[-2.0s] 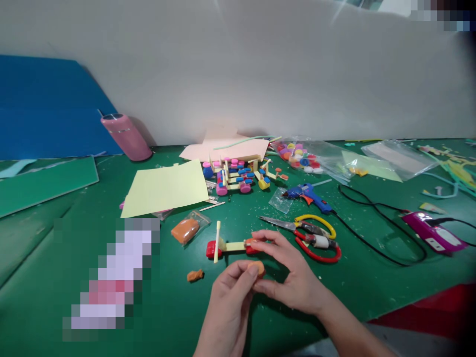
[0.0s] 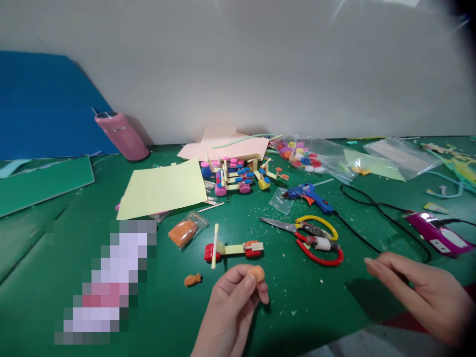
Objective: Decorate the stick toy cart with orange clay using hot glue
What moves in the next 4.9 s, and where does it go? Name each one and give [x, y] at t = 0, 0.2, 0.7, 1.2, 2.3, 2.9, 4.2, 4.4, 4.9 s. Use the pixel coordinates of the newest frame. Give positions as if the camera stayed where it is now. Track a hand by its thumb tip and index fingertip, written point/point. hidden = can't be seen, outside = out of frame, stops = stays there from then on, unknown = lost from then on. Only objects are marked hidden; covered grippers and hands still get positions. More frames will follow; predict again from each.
orange oval clay piece: [257, 274] [265, 273] [270, 274] [266, 276] [263, 274] [263, 275] [258, 277] [258, 276] [262, 275]
left hand: [257, 273]/[260, 276] [271, 275]/[267, 276] [258, 265]/[271, 271] [261, 270]/[272, 270] [254, 269]/[268, 272] [263, 273]/[268, 276] [270, 276]/[273, 271] [268, 275]/[273, 276] [267, 278]/[269, 273]
right hand: [364, 272]/[363, 275] [313, 282]/[311, 254] [268, 289]/[262, 266] [265, 290]/[256, 270] [263, 284]/[254, 271] [261, 284]/[254, 270] [261, 283]/[249, 273] [261, 283]/[249, 273] [262, 282]/[253, 270]

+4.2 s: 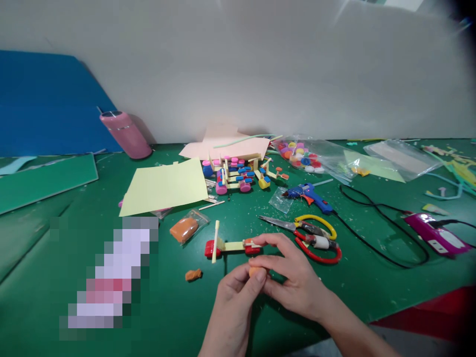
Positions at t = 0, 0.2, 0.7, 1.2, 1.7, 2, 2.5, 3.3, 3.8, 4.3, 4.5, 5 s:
orange oval clay piece: [257, 272] [257, 271] [261, 270] [261, 270] [256, 272] [261, 283] [261, 283] [259, 287] [250, 287] [252, 290] stops
stick toy cart with red wheels: [234, 246] [234, 246] [234, 246] [234, 246] [234, 246] [234, 246] [244, 234] [239, 222] [239, 221] [238, 223] [237, 231] [237, 240]
left hand: [268, 270]/[271, 266] [267, 270]/[271, 271] [266, 272]/[267, 268] [260, 268]/[266, 269] [254, 278]/[255, 272] [248, 291]/[259, 283] [260, 292]/[263, 285] [259, 287]/[258, 288] [251, 284]/[248, 287] [254, 287]/[251, 291] stops
right hand: [259, 278]/[248, 268] [259, 278]/[249, 267] [260, 277]/[252, 265] [259, 277]/[251, 264] [271, 272]/[270, 237] [307, 252]/[307, 278] [270, 305]/[261, 270] [264, 308]/[259, 279] [257, 220]/[253, 210] [254, 227]/[253, 212] [254, 236]/[253, 224] [254, 246]/[249, 233]

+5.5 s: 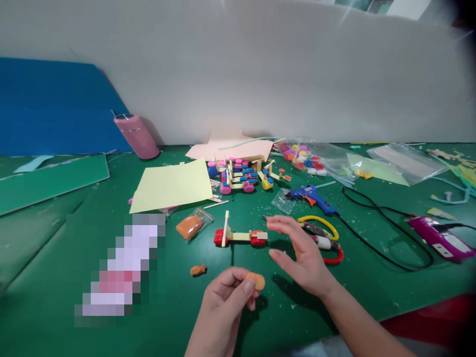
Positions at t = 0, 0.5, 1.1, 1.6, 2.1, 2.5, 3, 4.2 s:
orange oval clay piece: [257, 282] [270, 283] [263, 283] [264, 284] [264, 285] [266, 285] [265, 279] [262, 275]
left hand: [256, 278]/[254, 283] [258, 276]/[266, 284] [261, 277]/[266, 284] [264, 278]/[269, 290] [265, 278]/[271, 294] [267, 277]/[273, 293] [266, 274]/[271, 288] [263, 270]/[270, 280]
right hand: [270, 254]/[264, 229] [270, 306]/[261, 272] [272, 309]/[261, 271] [276, 284]/[267, 274] [274, 286]/[268, 284] [276, 284]/[270, 279] [290, 292]/[269, 271] [286, 289]/[270, 265]

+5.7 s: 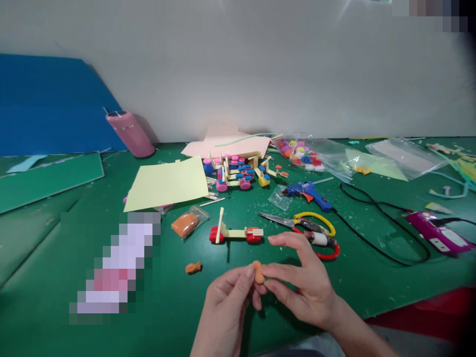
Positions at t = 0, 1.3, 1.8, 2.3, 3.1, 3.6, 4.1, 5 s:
orange oval clay piece: [258, 272] [261, 272] [257, 257] [266, 250] [261, 270] [263, 272] [257, 273] [253, 271]
left hand: [257, 267]/[265, 287] [261, 268]/[269, 284] [242, 260]/[259, 257] [231, 264]/[261, 254] [260, 270]/[269, 272] [262, 271]/[270, 274] [254, 270]/[265, 269] [245, 263]/[262, 268]
right hand: [274, 281]/[263, 275] [265, 262]/[259, 241] [270, 256]/[269, 235] [263, 258]/[258, 248] [259, 284]/[249, 265] [259, 294]/[247, 262] [269, 300]/[254, 266] [268, 304]/[253, 266]

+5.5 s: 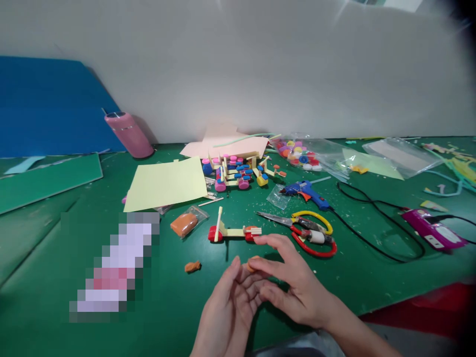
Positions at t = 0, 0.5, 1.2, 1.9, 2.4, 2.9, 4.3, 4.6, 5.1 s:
orange oval clay piece: [253, 265] [257, 267] [260, 270] [262, 271] [260, 275] stops
left hand: [244, 260]/[260, 263] [259, 266]/[269, 266] [258, 270]/[268, 275] [256, 268]/[265, 267] [253, 265]/[270, 272] [253, 263]/[269, 273] [249, 269]/[257, 267] [256, 271]/[261, 277] [259, 272]/[265, 278]
right hand: [266, 292]/[251, 264] [275, 276]/[257, 258] [262, 284]/[257, 259] [260, 284]/[254, 265] [257, 287]/[255, 270] [254, 290]/[253, 272] [253, 283]/[244, 271] [254, 291]/[247, 263] [254, 295]/[246, 266]

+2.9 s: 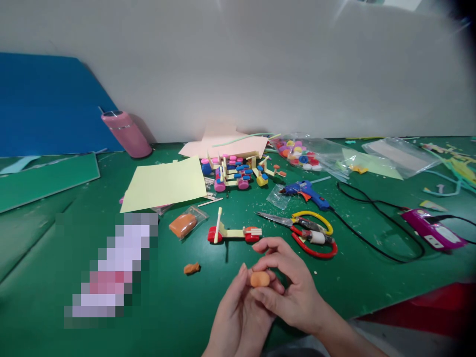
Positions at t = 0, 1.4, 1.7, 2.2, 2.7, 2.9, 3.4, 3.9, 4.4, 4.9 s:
orange oval clay piece: [260, 280] [256, 280] [258, 279] [257, 277] [261, 280] [262, 276] [259, 264] stops
left hand: [254, 265]/[270, 276] [250, 272]/[257, 269] [257, 274]/[262, 279] [260, 274]/[265, 280] [264, 273]/[265, 280] [263, 270]/[266, 280] [257, 260]/[262, 264] [265, 258]/[264, 263] [271, 259]/[272, 267] [265, 256]/[266, 260]
right hand: [255, 293]/[253, 274] [253, 286]/[245, 274] [254, 294]/[247, 266] [255, 297]/[246, 268] [257, 291]/[249, 270] [259, 288]/[251, 270] [257, 281]/[250, 254] [257, 273]/[255, 255] stops

